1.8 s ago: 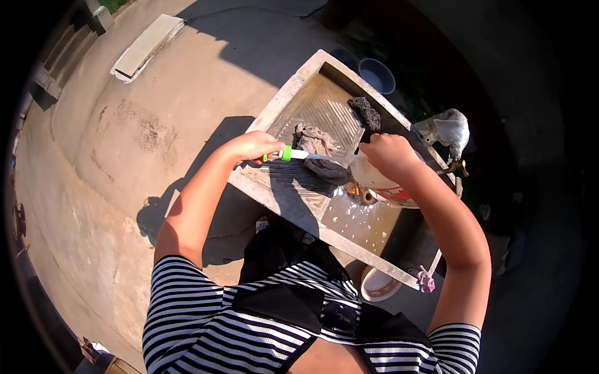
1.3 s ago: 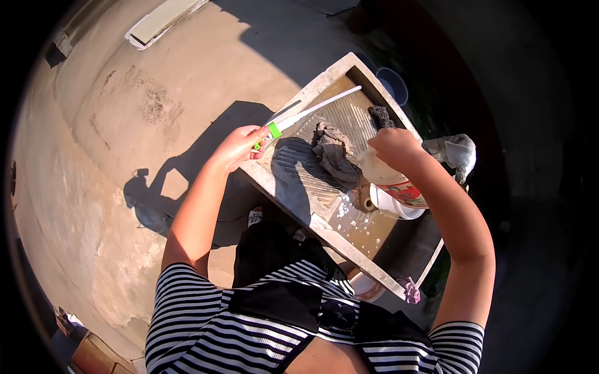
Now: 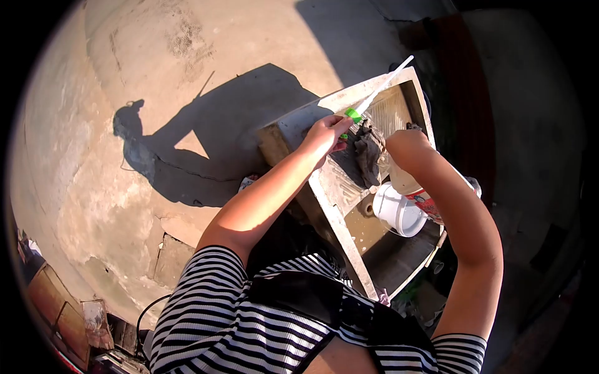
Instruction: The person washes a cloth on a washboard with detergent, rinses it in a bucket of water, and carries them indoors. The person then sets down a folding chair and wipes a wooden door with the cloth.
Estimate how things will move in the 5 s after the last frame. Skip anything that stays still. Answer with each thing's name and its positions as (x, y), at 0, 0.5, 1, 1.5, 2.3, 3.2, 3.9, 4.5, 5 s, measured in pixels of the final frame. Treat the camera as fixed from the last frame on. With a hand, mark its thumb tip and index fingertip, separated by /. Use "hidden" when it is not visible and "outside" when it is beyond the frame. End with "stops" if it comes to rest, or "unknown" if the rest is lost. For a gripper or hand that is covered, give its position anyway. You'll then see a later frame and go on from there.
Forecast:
white detergent jug with red label: (416, 187) (411, 207) (414, 230) (412, 243) (398, 257) (385, 273) (387, 276) (379, 270) (379, 270)
green pump cap with white tube: (355, 114) (364, 124) (390, 165) (415, 201) (407, 244) (389, 267) (388, 269) (402, 273) (402, 273)
left hand: (350, 119)/(350, 125) (365, 130)/(364, 134) (397, 169)/(394, 164) (423, 205)/(422, 197) (410, 253)/(419, 248) (392, 274)/(405, 271) (393, 273)/(401, 270) (395, 209)/(404, 201) (367, 137)/(361, 123)
right hand: (401, 155)/(398, 153) (429, 196)/(430, 180) (437, 235)/(445, 224) (428, 251)/(435, 242) (416, 271)/(424, 265) (398, 288)/(407, 282) (400, 288)/(407, 283) (394, 289)/(410, 286) (389, 199)/(391, 192)

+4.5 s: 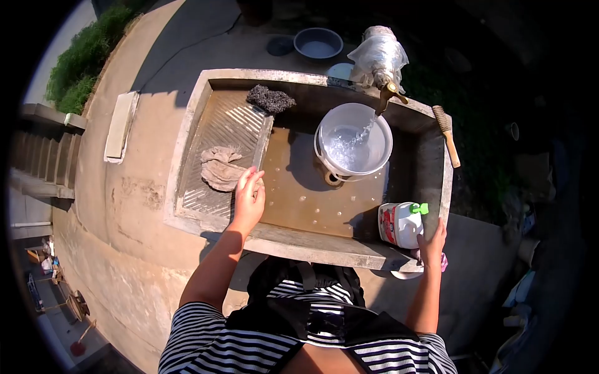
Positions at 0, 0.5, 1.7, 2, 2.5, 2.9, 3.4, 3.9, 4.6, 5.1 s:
gray-beige cloth: (223, 169) (231, 172) (224, 176) (226, 152) (228, 153) (226, 148) (224, 165) (225, 178) (226, 151) (221, 154)
left hand: (262, 189)/(261, 173) (207, 165)/(202, 160) (216, 174)/(215, 170) (216, 133)/(215, 134) (217, 143)/(217, 142) (217, 140)/(216, 138) (216, 162)/(216, 161) (214, 177)/(214, 173) (215, 139)/(215, 137) (211, 140)/(210, 142)
right hand: (422, 237)/(441, 217) (265, 180)/(271, 169) (219, 172)/(223, 169) (221, 133)/(229, 132) (223, 141)/(229, 141) (222, 135)/(226, 124) (219, 158)/(222, 149) (217, 174)/(218, 165) (221, 146)/(222, 136) (217, 141)/(216, 132)

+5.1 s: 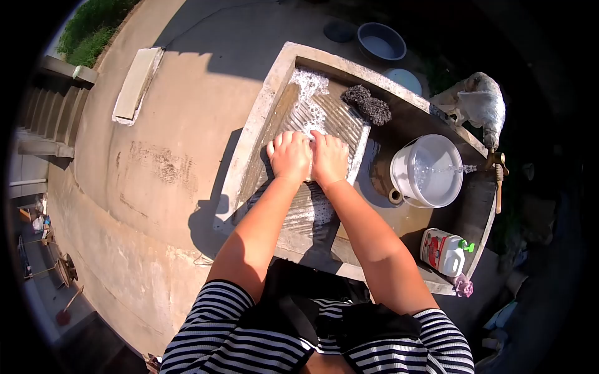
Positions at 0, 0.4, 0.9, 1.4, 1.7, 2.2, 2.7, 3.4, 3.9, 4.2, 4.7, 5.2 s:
gray-beige cloth: (311, 159) (307, 156) (312, 162) (311, 178) (322, 185) (342, 180) (317, 152) (310, 201) (313, 190) (315, 190) (316, 205) (314, 204)
left hand: (306, 142)/(302, 142) (301, 138)/(298, 135) (306, 153)/(302, 151) (307, 176)/(306, 163) (284, 195)/(288, 173) (277, 174)/(280, 169) (249, 150)/(259, 144) (308, 203)/(305, 194) (310, 184)/(308, 181) (310, 180)/(306, 177) (311, 198)/(307, 195) (310, 200)/(307, 193)
right hand: (314, 145)/(315, 132) (309, 138)/(309, 129) (313, 153)/(315, 144) (315, 170)/(320, 158) (354, 183)/(354, 178) (409, 151)/(402, 144) (382, 126)/(369, 110) (312, 195)/(313, 190) (314, 184)/(314, 176) (315, 184)/(315, 176) (314, 199)/(313, 190) (315, 196)/(311, 190)

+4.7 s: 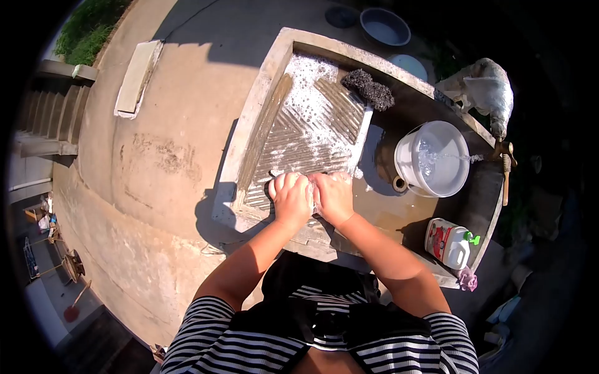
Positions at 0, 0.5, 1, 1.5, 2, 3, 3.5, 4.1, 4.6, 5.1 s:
gray-beige cloth: (314, 194) (313, 192) (315, 176) (313, 158) (311, 148) (308, 160) (310, 182) (310, 166) (313, 153) (308, 181)
left hand: (309, 186)/(306, 182) (309, 188)/(305, 181) (308, 169)/(307, 163) (306, 147)/(304, 138) (305, 133)/(303, 129) (306, 160)/(299, 149) (310, 184)/(304, 175) (302, 163)/(302, 153) (304, 143)/(306, 131) (299, 187)/(290, 169)
right hand: (313, 187)/(312, 178) (314, 184)/(310, 177) (316, 165)/(311, 156) (313, 141)/(309, 135) (311, 136)/(310, 129) (314, 154)/(311, 145) (313, 179)/(309, 163) (313, 154)/(306, 143) (314, 135)/(312, 127) (322, 179)/(325, 175)

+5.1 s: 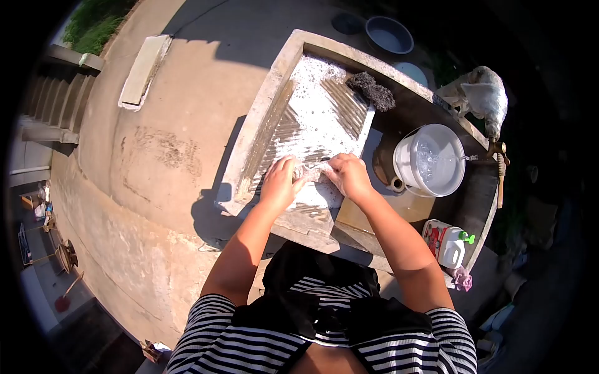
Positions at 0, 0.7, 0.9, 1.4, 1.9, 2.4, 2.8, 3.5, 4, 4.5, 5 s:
gray-beige cloth: (313, 172) (328, 153) (332, 150) (346, 154) (331, 135) (328, 126) (330, 122) (331, 119) (323, 119) (326, 118) (312, 121)
white plastic bucket: (431, 161) (431, 161) (431, 161) (431, 161) (431, 161) (434, 160) (431, 164) (418, 176) stops
left hand: (304, 178)/(296, 160) (316, 155)/(326, 142) (307, 150)/(318, 141) (320, 152)/(325, 135) (277, 139)/(267, 134) (309, 146)/(298, 120) (330, 149)/(326, 132) (331, 148)/(327, 132) (327, 151)/(325, 135) (332, 147)/(329, 134) (323, 142)/(320, 139)
right hand: (326, 170)/(329, 167) (346, 144)/(336, 144) (364, 138)/(350, 138) (393, 114)/(378, 107) (387, 116)/(388, 112) (418, 173)/(424, 166) (416, 192)/(417, 191) (420, 175)/(418, 173) (376, 130)/(359, 132) (422, 173)/(419, 172) (329, 108)/(330, 99)

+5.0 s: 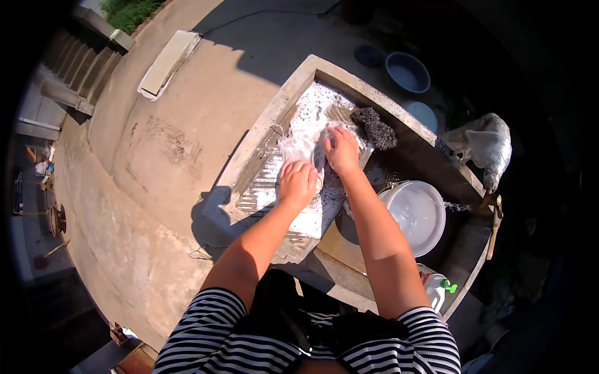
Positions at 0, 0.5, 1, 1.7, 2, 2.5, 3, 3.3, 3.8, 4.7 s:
gray-beige cloth: (309, 150) (314, 147) (311, 162) (306, 191) (303, 200) (299, 214) (303, 201) (303, 197) (303, 214) (299, 181)
left hand: (315, 172)/(313, 168) (309, 144)/(307, 132) (307, 159)/(305, 154) (307, 187)/(307, 178) (303, 200)/(301, 195) (300, 213)/(298, 206) (303, 194)/(304, 187) (303, 189)/(302, 184) (302, 206)/(301, 198) (277, 149)/(276, 147)
right hand: (327, 139)/(330, 130) (320, 148)/(325, 141) (316, 161)/(320, 162) (310, 184)/(308, 174) (307, 198)/(308, 184) (302, 212)/(299, 200) (308, 187)/(306, 178) (310, 190)/(310, 177) (304, 208)/(302, 197) (319, 191)/(321, 181)

